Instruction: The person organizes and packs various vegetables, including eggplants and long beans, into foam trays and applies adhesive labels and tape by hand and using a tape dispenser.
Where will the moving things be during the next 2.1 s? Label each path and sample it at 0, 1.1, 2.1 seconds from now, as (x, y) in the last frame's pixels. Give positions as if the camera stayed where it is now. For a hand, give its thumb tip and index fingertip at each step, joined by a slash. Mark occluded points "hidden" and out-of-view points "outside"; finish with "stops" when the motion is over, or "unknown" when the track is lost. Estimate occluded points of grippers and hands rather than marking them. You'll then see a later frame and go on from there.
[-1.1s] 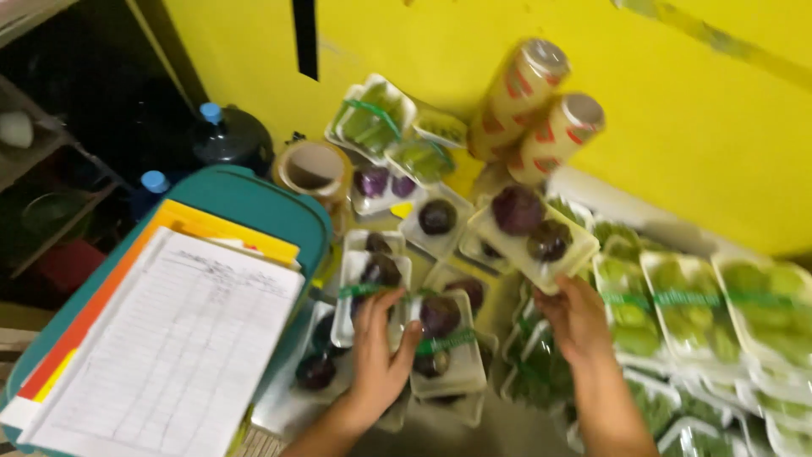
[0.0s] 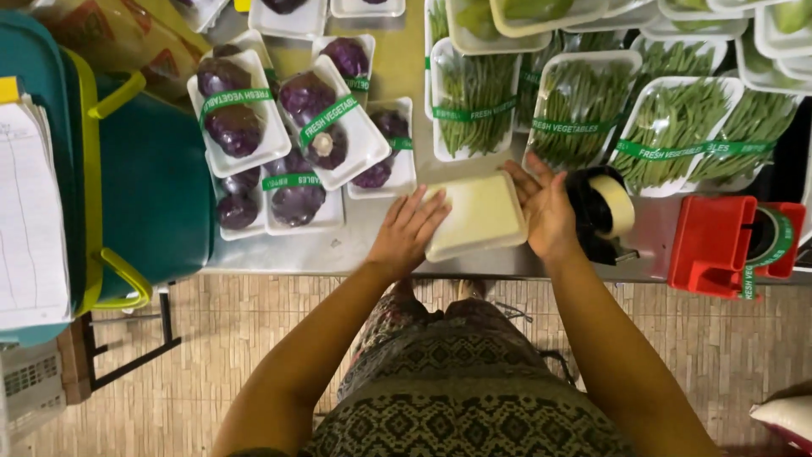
left hand: (427, 227)/(450, 206) (611, 272)/(604, 256) (618, 274)/(613, 282)
right hand: (564, 173)/(529, 155) (623, 250)/(625, 249) (650, 387)/(639, 394)

